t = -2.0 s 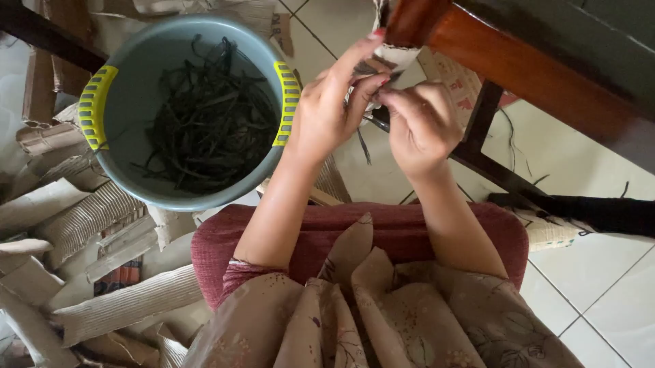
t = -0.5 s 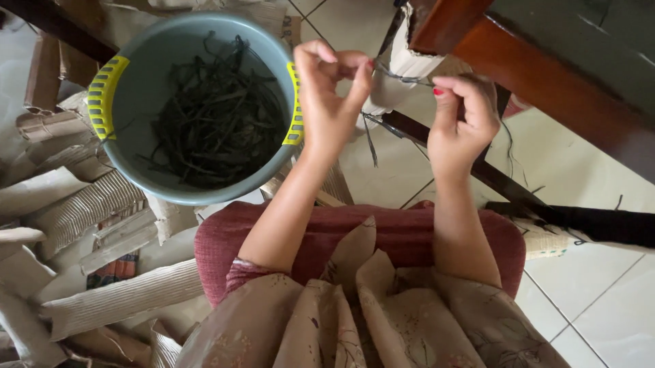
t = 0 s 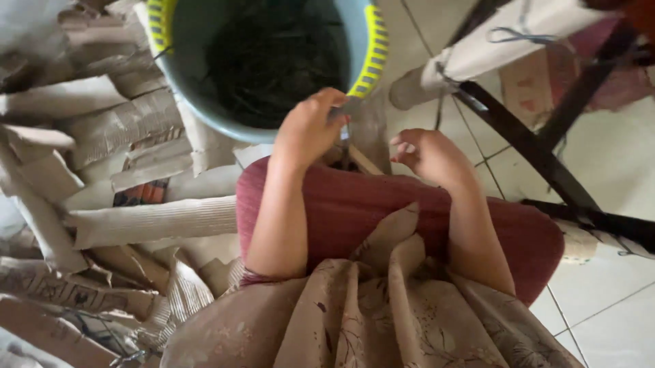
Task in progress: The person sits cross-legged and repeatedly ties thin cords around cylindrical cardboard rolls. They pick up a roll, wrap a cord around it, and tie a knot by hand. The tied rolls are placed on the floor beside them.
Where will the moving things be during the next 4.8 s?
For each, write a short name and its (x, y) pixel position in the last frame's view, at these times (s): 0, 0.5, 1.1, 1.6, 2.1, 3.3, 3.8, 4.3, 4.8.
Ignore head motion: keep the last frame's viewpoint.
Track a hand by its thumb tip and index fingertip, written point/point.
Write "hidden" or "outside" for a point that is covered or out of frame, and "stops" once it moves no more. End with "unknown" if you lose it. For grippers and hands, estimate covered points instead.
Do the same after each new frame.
dark plastic cord: hidden hidden (252, 71) (389, 80) (436, 119) (460, 113) (465, 118) (444, 133) (456, 133)
left hand: (344, 119)/(344, 101) (355, 152)/(338, 121) (320, 130)/(303, 117) (400, 102)/(392, 105) (431, 107)/(423, 125) (406, 115)/(396, 103) stops
right hand: (398, 155)/(397, 144) (306, 84)/(301, 77) (260, 87)/(251, 80) (402, 119)/(403, 109) (448, 129)/(446, 123) (467, 128)/(465, 123) (441, 131)/(451, 129) (451, 127)/(451, 122) (473, 124)/(474, 128)

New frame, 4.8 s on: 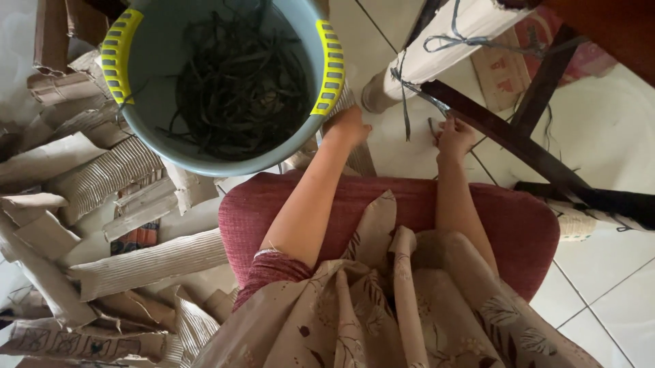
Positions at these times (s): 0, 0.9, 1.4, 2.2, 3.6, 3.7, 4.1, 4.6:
dark plastic cord: (434, 128) (378, 78) (380, 76) (374, 95) (382, 93) (382, 96) (375, 98) (383, 93)
left hand: (373, 128)/(359, 117) (371, 62)/(370, 48) (361, 79)/(363, 76) (366, 117)/(368, 124) (378, 97)/(379, 83) (376, 93)/(378, 78) (379, 112)/(379, 118) (357, 93)/(368, 93)
right hand: (449, 116)/(452, 120) (434, 91)/(435, 88) (426, 105)/(423, 104) (397, 120)/(393, 107) (385, 106)/(381, 108) (383, 106)/(380, 109) (384, 110)/(383, 111) (406, 99)/(407, 103)

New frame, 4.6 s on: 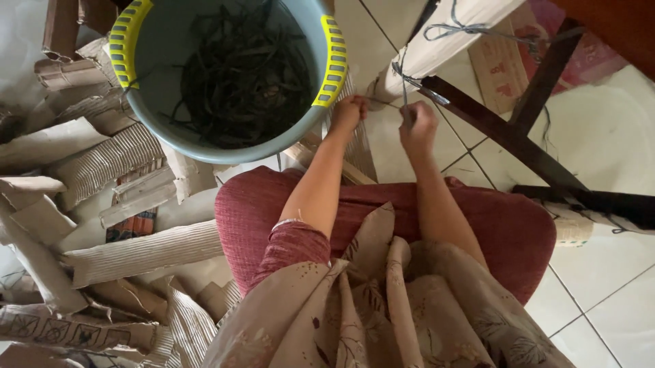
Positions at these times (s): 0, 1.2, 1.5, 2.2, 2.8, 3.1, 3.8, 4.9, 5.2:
left hand: (356, 100)/(367, 101) (383, 108)/(379, 105) (372, 100)/(373, 107) (374, 99)/(376, 104) (376, 99)/(376, 101) (376, 107)/(378, 99) (373, 99)/(372, 107) (374, 102)/(376, 101) (383, 106)/(381, 103)
right hand: (404, 108)/(405, 112) (399, 114)/(392, 114) (384, 118)/(378, 117) (379, 121)/(376, 116) (364, 121)/(377, 124) (365, 124)/(374, 126) (382, 110)/(377, 115) (380, 112)/(390, 109) (381, 112)/(390, 110)

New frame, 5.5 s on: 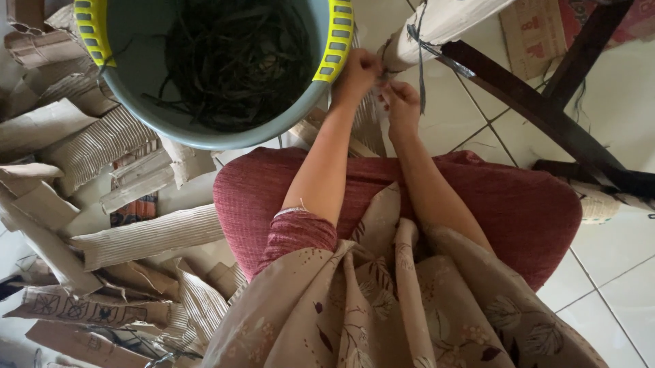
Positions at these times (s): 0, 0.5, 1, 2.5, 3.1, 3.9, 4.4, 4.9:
folded brown cardboard piece: (358, 148) (358, 148) (358, 148) (356, 108) (381, 106) (402, 100) (411, 117) (437, 111)
left hand: (376, 64)/(380, 67) (380, 59)/(382, 57) (360, 128)/(354, 107) (379, 190)/(366, 183) (401, 143)/(368, 116) (420, 153)/(408, 128) (433, 168)/(415, 133) (441, 169)/(427, 114)
right hand: (384, 88)/(384, 87) (393, 97)/(395, 104) (380, 138)/(380, 131) (366, 136)/(376, 132) (416, 127)/(418, 118) (419, 143)/(419, 132) (444, 135)/(439, 132) (475, 141)/(475, 139)

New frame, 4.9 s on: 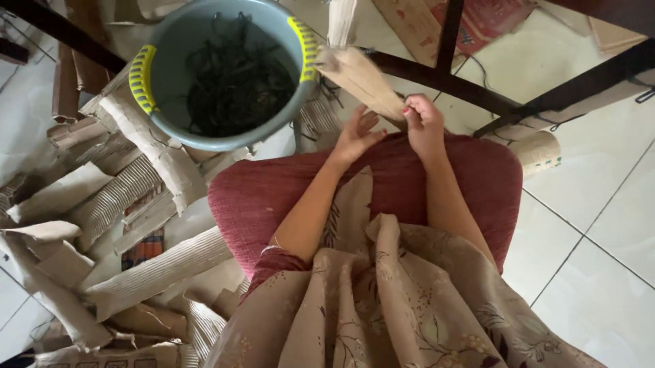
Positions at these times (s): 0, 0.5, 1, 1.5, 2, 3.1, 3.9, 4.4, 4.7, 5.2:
folded brown cardboard piece: (363, 84) (428, 89) (441, 92) (440, 89) (445, 76) (402, 103) stops
dark plastic cord: hidden hidden hidden hidden hidden hidden (314, 116) (345, 102) (363, 98) (379, 112)
left hand: (388, 133)/(368, 102) (394, 126)/(387, 98) (412, 76)/(454, 51) (429, 61)/(425, 45) (392, 116)/(405, 79) (361, 166)/(356, 165) (288, 114)/(301, 102) (316, 100)/(325, 96) (320, 94)/(333, 98) (348, 109)/(354, 109)
right hand: (404, 107)/(404, 105) (400, 114)/(405, 107) (410, 119)/(414, 120) (415, 111)/(433, 75) (417, 95)/(437, 54) (348, 117)/(345, 107) (331, 120)/(322, 121) (368, 105)/(368, 104) (403, 98)/(400, 96) (399, 126)/(404, 111)

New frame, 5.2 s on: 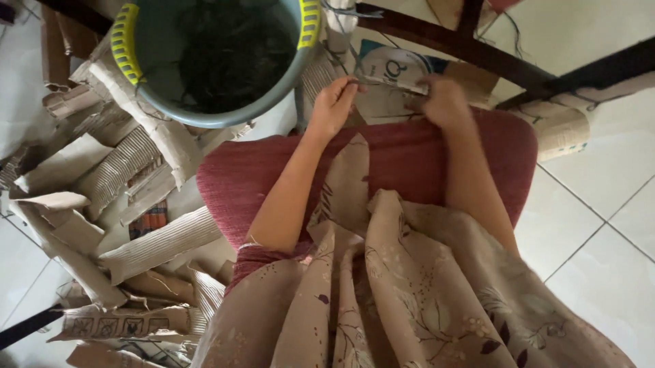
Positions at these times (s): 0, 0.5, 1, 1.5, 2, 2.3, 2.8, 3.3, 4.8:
folded brown cardboard piece: (422, 77) (413, 94) (457, 64) (466, 75) (491, 35) (475, 50) (456, 42) (462, 43) (463, 50)
dark plastic cord: (389, 85) (369, 98) (410, 78) (405, 75) (429, 42) (412, 39) (419, 47) (441, 45) (424, 84)
left hand: (352, 84)/(360, 83) (358, 97)/(371, 93) (385, 78)/(405, 22) (405, 71)/(409, 33) outside outside/(411, 4) outside outside (470, 17)/(428, 38)
right hand: (411, 100)/(419, 82) (414, 95)/(414, 96) (445, 58)/(445, 63) (447, 66)/(443, 77) (483, 44)/(490, 28) (447, 68)/(484, 36) (456, 67)/(473, 33) (500, 34)/(543, 5) (463, 42)/(449, 49)

